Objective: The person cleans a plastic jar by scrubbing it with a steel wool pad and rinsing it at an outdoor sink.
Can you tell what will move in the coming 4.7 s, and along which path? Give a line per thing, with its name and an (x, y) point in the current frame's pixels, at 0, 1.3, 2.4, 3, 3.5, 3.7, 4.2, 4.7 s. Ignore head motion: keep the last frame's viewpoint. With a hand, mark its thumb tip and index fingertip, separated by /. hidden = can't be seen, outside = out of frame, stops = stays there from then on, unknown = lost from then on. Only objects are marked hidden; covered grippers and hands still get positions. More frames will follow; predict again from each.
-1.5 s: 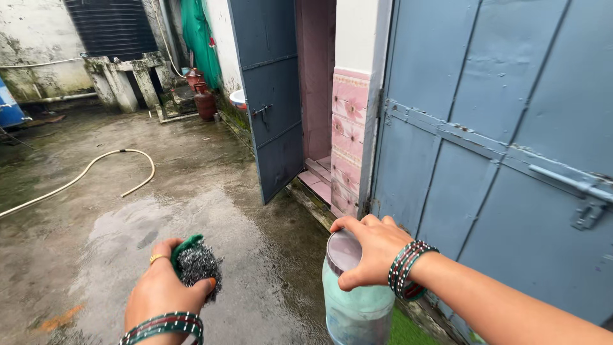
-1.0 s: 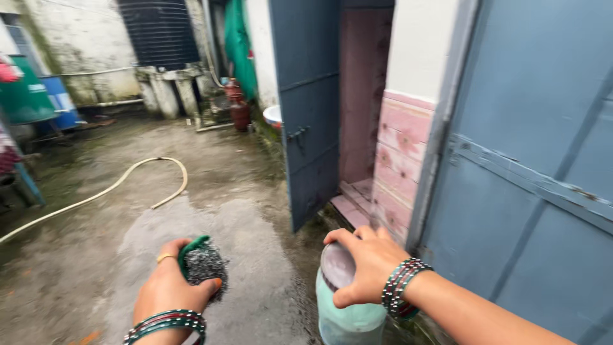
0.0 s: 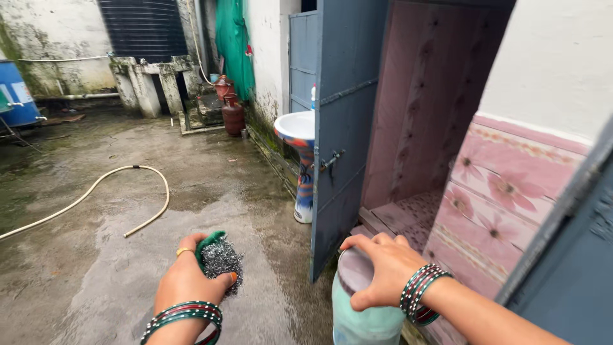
clear plastic jar with green powder: (367, 314) (199, 202) (238, 145) (265, 121) (273, 121) (278, 120) (290, 120) (295, 120)
round mauve jar lid: (364, 271) (187, 174) (234, 120) (262, 98) (273, 101) (279, 100) (290, 99) (291, 99)
steel wool with green scouring pad: (219, 260) (142, 175) (198, 120) (240, 101) (269, 94) (280, 96) (296, 108) (298, 110)
left hand: (232, 280)/(203, 241) (148, 182)/(134, 162) (201, 124)/(194, 113) (240, 102)/(243, 96) (267, 105)/(273, 100) (277, 112)/(282, 103) (287, 124)/(296, 116) (297, 126)/(303, 115)
right hand: (362, 309)/(347, 250) (194, 200)/(201, 175) (236, 139)/(246, 127) (262, 115)/(271, 105) (269, 116)/(281, 107) (274, 113)/(290, 107) (283, 109)/(302, 107) (286, 107)/(302, 107)

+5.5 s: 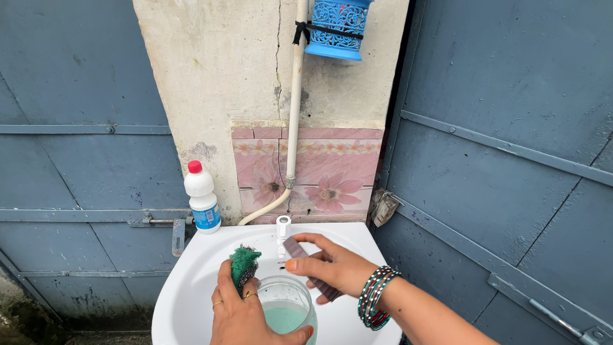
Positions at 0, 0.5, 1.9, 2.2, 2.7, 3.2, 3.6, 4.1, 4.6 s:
clear plastic jar with green powder: (284, 316) outside outside outside outside (251, 329) (251, 333) (258, 334) (257, 333)
round mauve jar lid: (312, 268) (333, 290) (335, 252) stops
steel wool with green scouring pad: (244, 266) (202, 301) (206, 290) (204, 287) (206, 280) (207, 279) (207, 284) (215, 282) (214, 285)
left hand: (304, 334)/(244, 279) outside/(202, 319) outside/(209, 306) outside/(214, 297) outside/(214, 292) outside/(212, 296) outside/(211, 299) outside/(218, 301) outside/(219, 297)
right hand: (291, 265)/(297, 239) (315, 307)/(326, 266) (254, 297)/(246, 293) outside/(231, 338) (250, 325)/(244, 317) (291, 241)/(292, 232) (301, 257)/(297, 252) (310, 285)/(308, 275) (315, 298)/(305, 283)

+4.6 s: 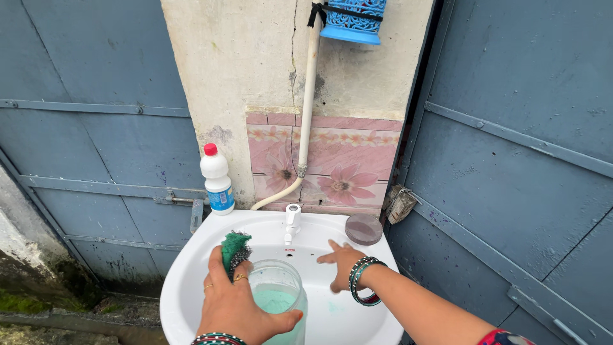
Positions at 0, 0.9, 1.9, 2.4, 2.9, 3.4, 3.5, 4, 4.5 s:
clear plastic jar with green powder: (276, 302) (216, 322) (263, 315) (260, 304) (256, 294) (272, 293) (275, 293) (274, 291) (269, 293)
round mauve jar lid: (364, 229) (335, 232) (240, 286) (229, 276) (238, 257) (241, 249) (242, 262) (243, 260) (230, 258)
steel wool with green scouring pad: (236, 252) (174, 273) (217, 273) (231, 264) (232, 251) (238, 250) (237, 249) (234, 250) (228, 253)
left hand: (294, 316)/(240, 264) (227, 337)/(188, 285) (265, 330)/(228, 274) (256, 288)/(242, 263) (280, 301)/(257, 255) (270, 280)/(255, 254) (284, 299)/(251, 253) (284, 298)/(243, 253) (276, 296)/(238, 256)
right hand: (334, 274)/(325, 259) (321, 249)/(329, 220) (250, 317)/(222, 274) (227, 295)/(246, 245) (228, 256)/(257, 238) (227, 254)/(261, 226) (222, 260)/(262, 221) (238, 270)/(278, 230) (242, 283)/(250, 241)

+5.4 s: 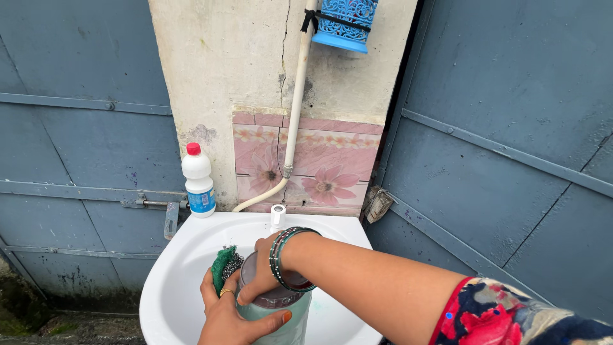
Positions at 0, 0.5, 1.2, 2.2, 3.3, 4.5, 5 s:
clear plastic jar with green powder: (278, 311) (282, 308) (278, 310) (308, 282) (365, 311) outside outside
round mauve jar lid: (273, 278) (276, 276) (272, 278) (306, 246) (360, 257) (428, 307) (415, 303)
steel wool with green scouring pad: (227, 266) (228, 264) (204, 308) (208, 272) stops
left hand: (285, 314)/(238, 268) (295, 311)/(238, 267) (230, 321)/(215, 304) (235, 289)/(243, 311) (262, 278)/(248, 279) (268, 262)/(255, 264) (272, 263)/(255, 266)
right hand: (247, 308)/(267, 255) (245, 303)/(277, 267) (251, 317)/(273, 252) (287, 281)/(294, 223) (316, 288)/(314, 219) (337, 320)/(323, 236) (345, 319)/(330, 240)

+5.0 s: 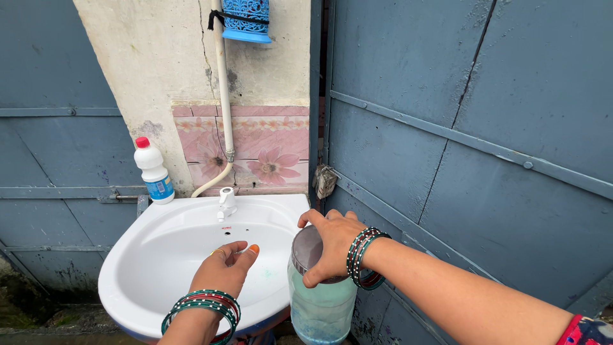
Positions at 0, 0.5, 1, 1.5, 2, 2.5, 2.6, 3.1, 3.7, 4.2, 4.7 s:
clear plastic jar with green powder: (321, 295) outside outside outside outside outside outside outside hidden hidden hidden
round mauve jar lid: (320, 253) (277, 326) outside outside outside outside outside outside outside hidden hidden
left hand: (255, 248)/(243, 253) (212, 305)/(197, 302) outside outside outside outside outside outside outside outside/(160, 331) outside/(188, 307)
right hand: (311, 288)/(304, 227) (289, 343)/(283, 268) outside/(270, 324) outside outside outside outside outside outside outside/(211, 295) (286, 289)/(275, 274)

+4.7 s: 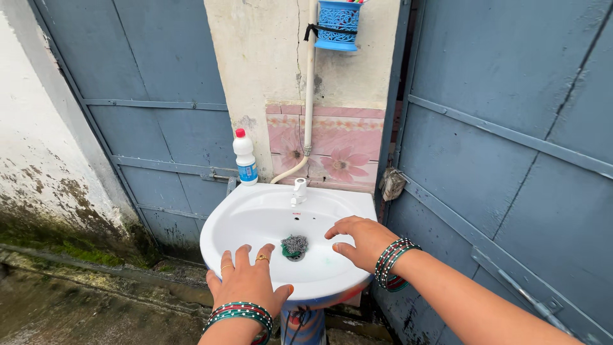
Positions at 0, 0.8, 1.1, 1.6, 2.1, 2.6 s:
left hand: (290, 292)/(268, 248) (275, 241)/(267, 222) (282, 239)/(273, 226) (290, 246)/(278, 238) (289, 256)/(285, 261) (276, 257)/(283, 258)
right hand: (335, 249)/(327, 239) (300, 218)/(305, 215) (300, 208)/(309, 202) (300, 202)/(309, 200) (302, 233)/(301, 233) (283, 240)/(285, 246)

